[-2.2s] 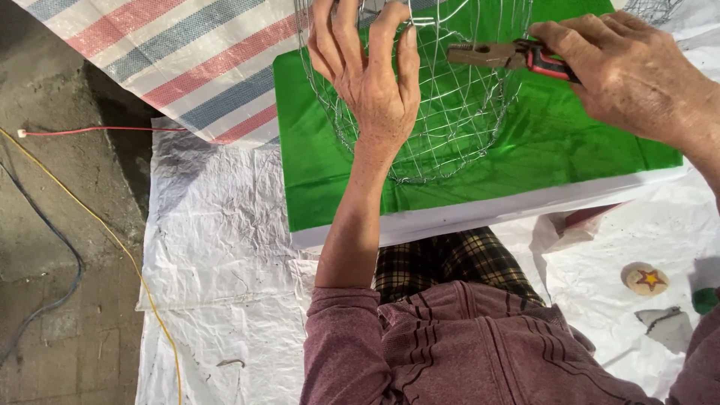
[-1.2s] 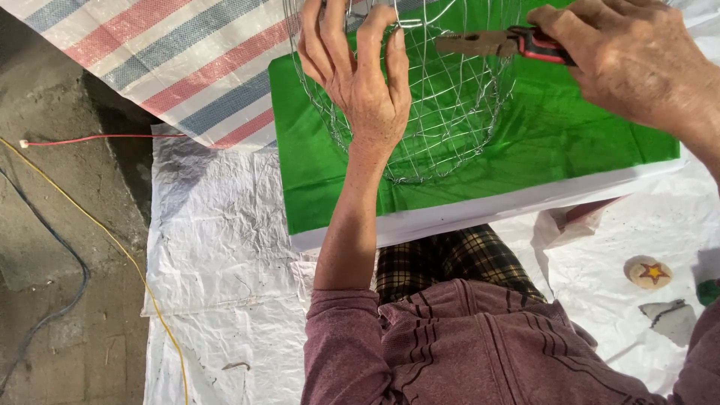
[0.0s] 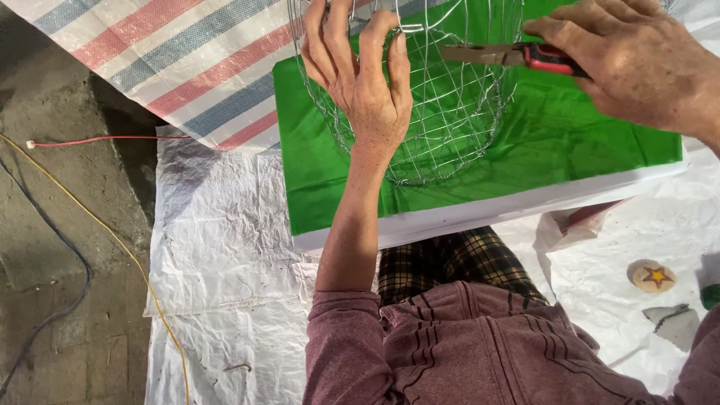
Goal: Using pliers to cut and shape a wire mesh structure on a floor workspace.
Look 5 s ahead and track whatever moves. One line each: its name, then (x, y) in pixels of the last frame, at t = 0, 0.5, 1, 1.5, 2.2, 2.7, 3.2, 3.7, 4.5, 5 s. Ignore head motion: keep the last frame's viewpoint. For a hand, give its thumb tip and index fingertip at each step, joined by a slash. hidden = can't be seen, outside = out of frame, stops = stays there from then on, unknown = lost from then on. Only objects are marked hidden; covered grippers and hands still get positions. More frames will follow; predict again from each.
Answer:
red and black pliers: (520, 56) (522, 44) (521, 43) (516, 51) (522, 44) (518, 38) (520, 43) (517, 54) (498, 173) (475, 185)
left hand: (402, 33)/(399, 18) (400, 34)/(396, 19) (400, 33)/(395, 18) (399, 33)/(396, 18) (399, 35)/(397, 19) (399, 35)/(396, 20) (400, 36)/(397, 19) (400, 34)/(397, 18) (391, 40)/(367, 16) (378, 136)/(344, 118)
right hand: (576, 68)/(542, 26) (573, 46)/(547, 13) (577, 56)/(540, 21) (577, 57)/(538, 25) (574, 57)/(536, 10) (580, 49)/(540, 13) (580, 55)/(538, 21) (567, 68)/(532, 21) (505, 206)/(489, 191) (488, 211)/(459, 190)

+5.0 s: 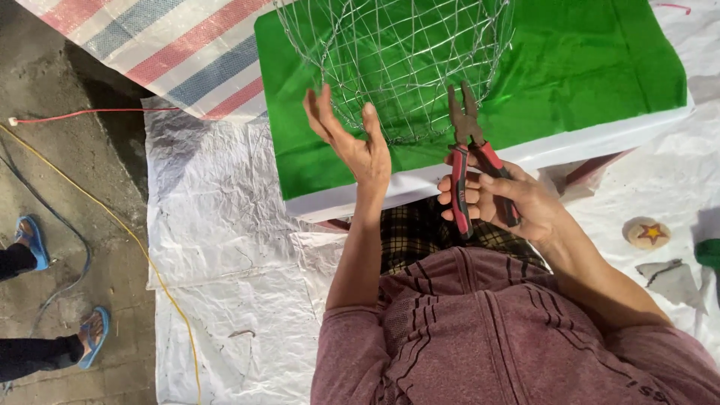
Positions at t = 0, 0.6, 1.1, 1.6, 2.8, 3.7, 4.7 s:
red and black pliers: (474, 152) (478, 137) (482, 133) (487, 129) (475, 131) (475, 122) (477, 119)
left hand: (368, 103)/(330, 84) (393, 120)/(378, 106) (396, 122)/(382, 112) stops
right hand: (488, 178)/(456, 158) (487, 162)/(462, 145) (484, 158)/(463, 147) (493, 155)/(467, 145) (489, 152)/(453, 135) (483, 141)/(445, 123) (474, 141)/(449, 132)

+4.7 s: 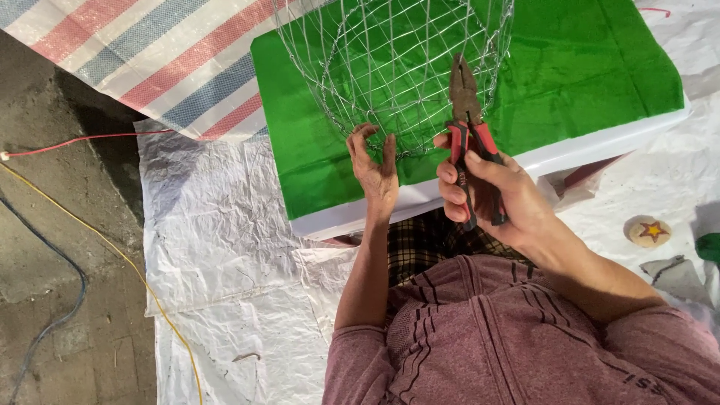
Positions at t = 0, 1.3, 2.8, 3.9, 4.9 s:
red and black pliers: (470, 129) (479, 115) (483, 100) (481, 114) (493, 109)
right hand: (469, 151)/(444, 143) (485, 140)/(459, 135) (486, 132)/(451, 106) (487, 146)/(449, 117) (516, 133)/(462, 110)

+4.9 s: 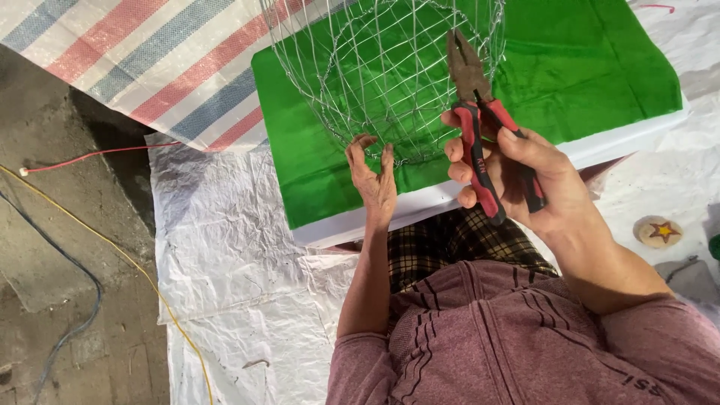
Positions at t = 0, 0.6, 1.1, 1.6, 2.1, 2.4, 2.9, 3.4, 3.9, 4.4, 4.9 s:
red and black pliers: (480, 115) (471, 109) (464, 117) (461, 117) (467, 114) (469, 129) (487, 145) (482, 149) (490, 111) (492, 88) (481, 86)
wire mesh basket: (386, 65) (387, 65) (391, 68) (398, 72) (399, 73) (398, 75) (394, 76) (391, 77) (393, 71) (390, 71) (388, 74)
left hand: (392, 146)/(375, 140) (392, 146)/(375, 139) (391, 147)/(374, 138) (393, 146)/(375, 137) (391, 145)/(378, 139) (394, 148)/(377, 141) (386, 158)/(354, 148) (416, 105)/(385, 85) (418, 106)/(394, 125) (416, 108)/(391, 129) (417, 110)/(391, 131)
right hand: (503, 137)/(451, 116) (479, 142)/(441, 112) (471, 145)/(437, 121) (457, 148)/(436, 116) (468, 141)/(440, 122) (472, 157)/(441, 133) (485, 182)/(463, 153) (482, 186)/(467, 168) (510, 145)/(502, 136) (523, 118)/(507, 85) (512, 110)/(486, 70)

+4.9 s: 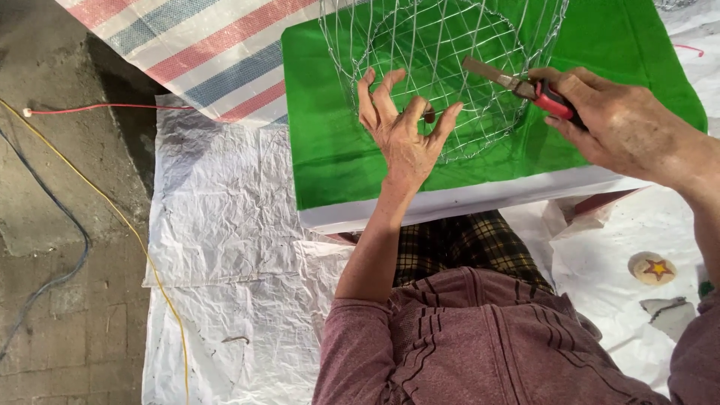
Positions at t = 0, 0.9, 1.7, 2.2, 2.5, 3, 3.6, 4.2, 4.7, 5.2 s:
red and black pliers: (529, 90) (527, 84) (515, 90) (524, 98) (531, 86) (531, 79) (524, 118) (565, 106) (548, 94) (553, 85)
left hand: (462, 104)/(430, 122) (464, 104)/(429, 124) (462, 103)/(429, 123) (462, 103)/(429, 122) (462, 103)/(428, 124) (461, 102)/(428, 122) (460, 102)/(428, 121) (481, 107)/(431, 88) (499, 86)/(452, 62) (492, 87)/(451, 62)
right hand: (555, 119)/(537, 75) (560, 95)/(536, 49) (548, 88)/(528, 57) (560, 119)/(535, 63) (572, 104)/(547, 53) (565, 79)/(546, 47) (556, 137)/(536, 91) (576, 144)/(577, 126) (568, 125)/(566, 97) (573, 121)/(565, 81)

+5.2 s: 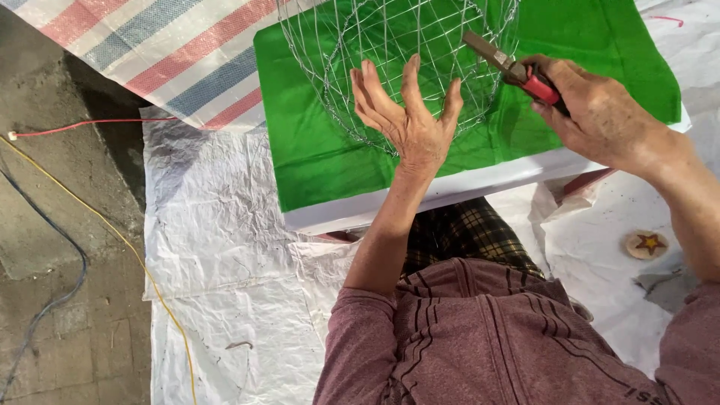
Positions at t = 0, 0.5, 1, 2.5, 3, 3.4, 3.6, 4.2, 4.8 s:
red and black pliers: (519, 72) (526, 75) (524, 75) (482, 124) (475, 121) (474, 123) (486, 119) (488, 108) (510, 124)
left hand: (459, 79)/(414, 56) (460, 82)/(417, 58) (460, 81)/(421, 61) (462, 87)/(427, 65) (459, 87)/(426, 68) stops
right hand: (542, 106)/(530, 67) (547, 96)/(542, 52) (550, 98)/(545, 53) (499, 149)/(460, 129) (474, 153)/(451, 131) (480, 157)/(455, 135) (501, 151)/(468, 129) (498, 136)/(475, 123) (513, 157)/(501, 144)

